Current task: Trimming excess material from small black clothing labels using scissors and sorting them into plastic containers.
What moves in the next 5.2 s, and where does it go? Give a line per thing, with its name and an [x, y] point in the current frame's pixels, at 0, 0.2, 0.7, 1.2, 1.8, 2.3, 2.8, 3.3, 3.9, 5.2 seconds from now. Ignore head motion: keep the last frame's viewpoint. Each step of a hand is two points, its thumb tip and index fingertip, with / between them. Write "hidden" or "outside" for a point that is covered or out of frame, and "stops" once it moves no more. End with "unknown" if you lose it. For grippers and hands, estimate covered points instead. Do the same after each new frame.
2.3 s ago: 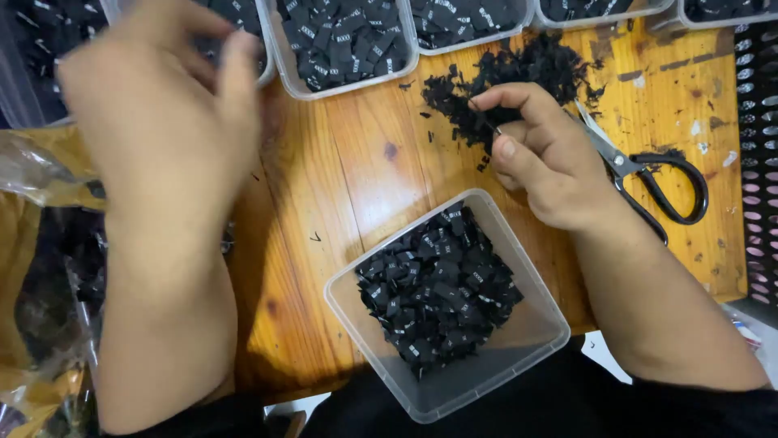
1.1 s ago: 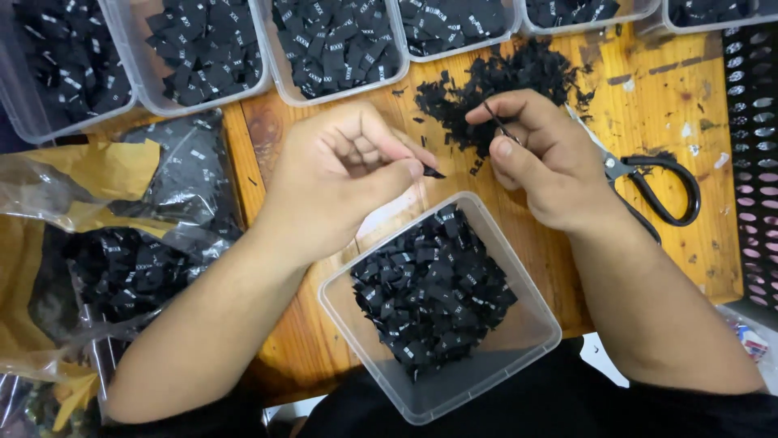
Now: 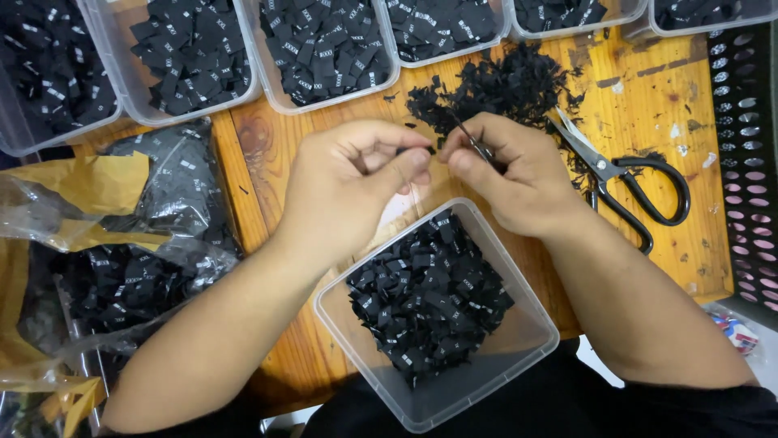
small black thread snips: [475, 144] [449, 131] [441, 143] [436, 141] [438, 142] [439, 142] [438, 145] [476, 130] [480, 143] [494, 141]
small black clothing label: [434, 151] [413, 123] [422, 136] [422, 135] [425, 136] [425, 137] [424, 137] [435, 141] [421, 141] [439, 167]
left hand: [427, 159]/[431, 142] [408, 136]/[413, 120] [415, 144]/[420, 129] [417, 145]/[419, 133] [418, 148]/[418, 136] [419, 148]/[421, 136] [419, 148]/[420, 138] [427, 157]/[430, 133] [427, 150]/[413, 110] [439, 170]/[423, 109]
right hand: [457, 154]/[446, 157] [456, 141]/[448, 160] [443, 158]/[436, 158] [444, 158]/[437, 160] [446, 154]/[449, 169] [446, 159]/[441, 163] [444, 160]/[440, 168] [467, 142]/[455, 147] [445, 152]/[447, 156] [460, 152]/[450, 148]

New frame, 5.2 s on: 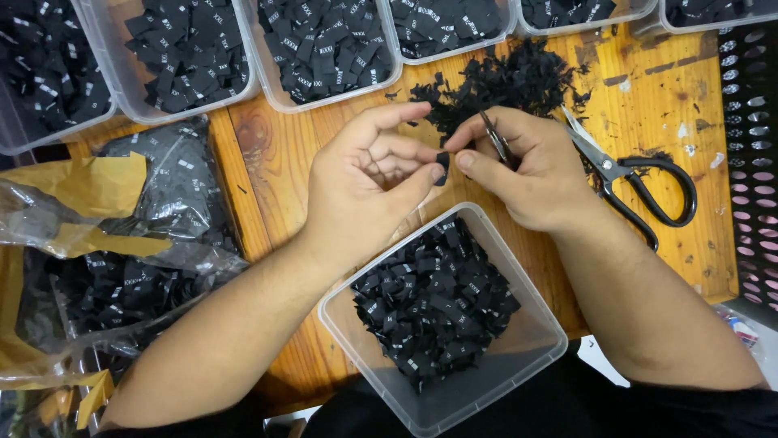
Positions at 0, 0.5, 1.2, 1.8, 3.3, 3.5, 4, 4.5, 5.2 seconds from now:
small black thread snips: [497, 141] [491, 145] [494, 135] [489, 145] [439, 146] stops
small black clothing label: [441, 168] [441, 166] [449, 158] [446, 159] [422, 134] [426, 138] stops
left hand: [441, 171]/[425, 108] [441, 170]/[426, 109] [452, 175]/[453, 159] [447, 164]/[443, 166] [414, 144]/[416, 133] [418, 148]/[420, 137] stops
right hand: [462, 153]/[453, 148] [449, 167]/[451, 155] [453, 155]/[458, 156] [452, 161]/[456, 162] [446, 164]/[430, 167] [448, 164]/[431, 168] [448, 164]/[437, 169] [447, 161]/[441, 169] [445, 162]/[433, 167]

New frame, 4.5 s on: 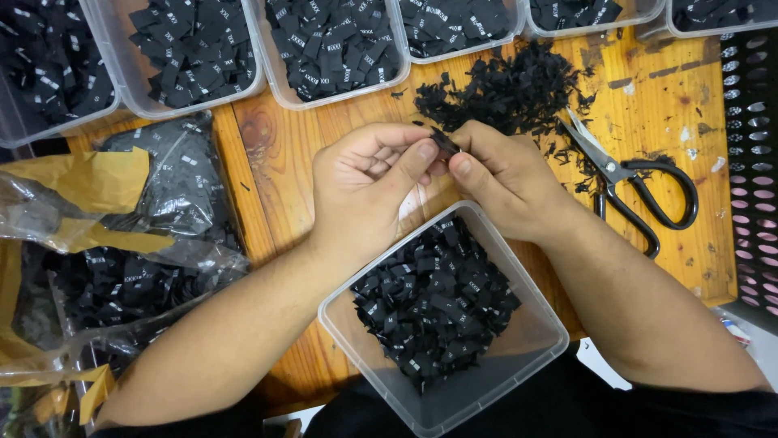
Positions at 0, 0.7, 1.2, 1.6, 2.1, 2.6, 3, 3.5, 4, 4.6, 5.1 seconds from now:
small black thread snips: [449, 146] [447, 148] [445, 149] [451, 146] [452, 149] [452, 151] [472, 145] [504, 148] [530, 116] [651, 45] [594, 102]
small black clothing label: [436, 141] [435, 142] [435, 143] [438, 143] [439, 144] [441, 146] [446, 148] [455, 157] [469, 132] hidden hidden
left hand: [428, 153]/[429, 137] [430, 153]/[429, 140] [427, 156]/[426, 144] [433, 154]/[433, 144] [434, 156]/[434, 149] [439, 162]/[435, 151] [442, 160]/[441, 151] [447, 164]/[447, 115] [408, 134]/[431, 116] [421, 142]/[446, 132] [425, 265]/[420, 278]
right hand: [455, 161]/[448, 169] [453, 162]/[439, 167] [453, 162]/[447, 172] [460, 158]/[453, 173] [459, 163]/[454, 175] [459, 163]/[452, 175] [480, 153]/[477, 176] [468, 155]/[465, 152] [489, 129]/[488, 132] [612, 35]/[610, 3] [559, 90]/[558, 57]

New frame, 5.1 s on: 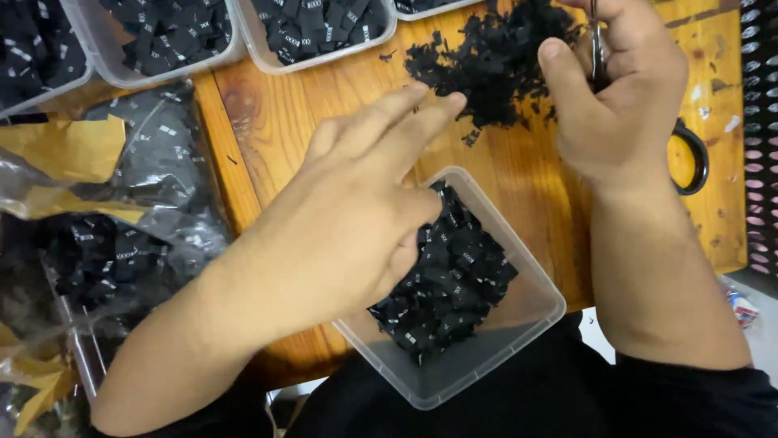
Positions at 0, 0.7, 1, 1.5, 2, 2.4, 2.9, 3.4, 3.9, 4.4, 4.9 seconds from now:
small black thread snips: [597, 49] [584, 68] [581, 65] [557, 76] [520, 90] [488, 97] [483, 108] [496, 99] [483, 98] [442, 101] [439, 106]
small black clothing label: hidden hidden hidden hidden [405, 105] [424, 119] [438, 108] [438, 103] [430, 95] [423, 96] [423, 99]
left hand: [413, 229]/[408, 243] [436, 237]/[433, 255] [450, 237]/[435, 266] [420, 158]/[432, 172] [391, 100]/[398, 82] [414, 122]/[404, 122] [436, 120]/[438, 102] [430, 115]/[428, 104] [426, 107]/[428, 91] [420, 104]/[415, 93] [422, 108]/[417, 94]
right hand: [558, 37]/outside [548, 52]/[546, 36] [547, 58]/[540, 20] [511, 81]/[511, 33] [482, 98]/[473, 56] [443, 109]/[448, 107] [444, 123]/[438, 119] [451, 115]/[452, 104] [466, 107]/[446, 101] [451, 120]/[443, 129] [449, 123]/[437, 128]

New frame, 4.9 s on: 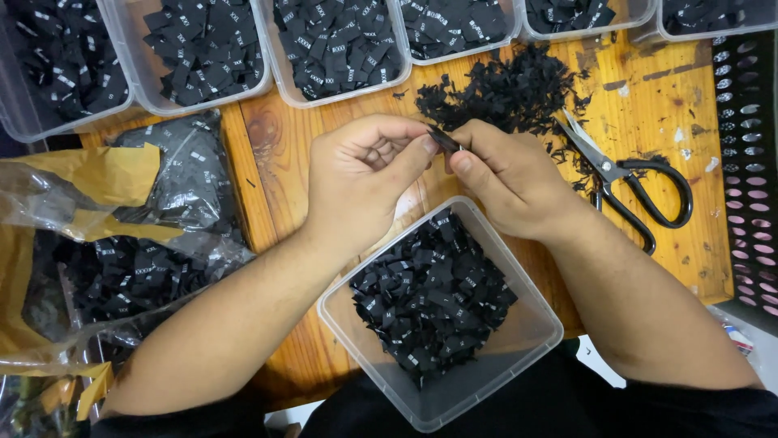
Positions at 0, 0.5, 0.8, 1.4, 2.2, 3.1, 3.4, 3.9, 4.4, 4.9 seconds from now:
small black thread snips: [449, 142] [451, 139] [451, 142] [450, 141] [454, 139] [499, 129] [487, 141] [496, 142] [495, 146] [505, 133]
small black clothing label: [435, 137] [437, 135] [437, 139] [437, 136] [434, 128] [446, 143] [424, 145] [438, 152] [447, 158] [453, 146]
left hand: [434, 145]/[430, 132] [432, 144]/[429, 131] [435, 147]/[433, 134] [437, 146]/[433, 137] [429, 138]/[431, 130] [457, 171]/[447, 125] [435, 149]/[432, 107] [443, 160]/[436, 100] [449, 170]/[451, 108] [447, 157]/[451, 141]
right hand: [457, 158]/[445, 161] [461, 156]/[451, 161] [460, 158]/[452, 164] [461, 158]/[454, 165] [466, 153]/[458, 167] [467, 135]/[468, 145] [462, 148]/[454, 141] [462, 151]/[460, 145] [455, 161]/[460, 158] [464, 139]/[464, 135]

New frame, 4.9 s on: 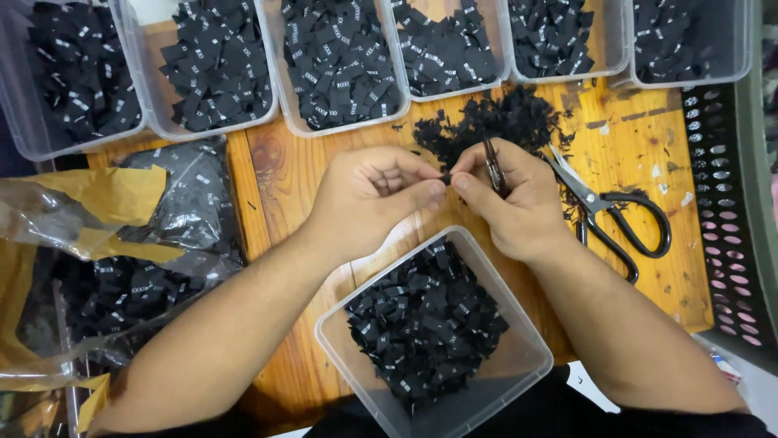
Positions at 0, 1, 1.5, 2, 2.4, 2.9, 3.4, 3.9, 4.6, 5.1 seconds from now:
small black thread snips: [494, 168] [447, 174] [444, 172] [445, 174] [445, 176] [446, 178] [442, 178] [453, 166] [449, 178] [449, 179]
small black clothing label: [445, 179] [430, 164] [431, 164] [431, 166] [429, 167] [429, 169] [424, 168] [429, 168] stops
left hand: [440, 189]/[443, 174] [421, 167]/[424, 154] [424, 167]/[427, 156] [425, 168]/[428, 157] [421, 171]/[424, 162] [423, 174]/[423, 168] [420, 172]/[420, 170] [426, 173]/[427, 171] stops
right hand: [456, 172]/[455, 168] [454, 177]/[441, 184] [452, 175]/[440, 187] [453, 179]/[441, 190] stops

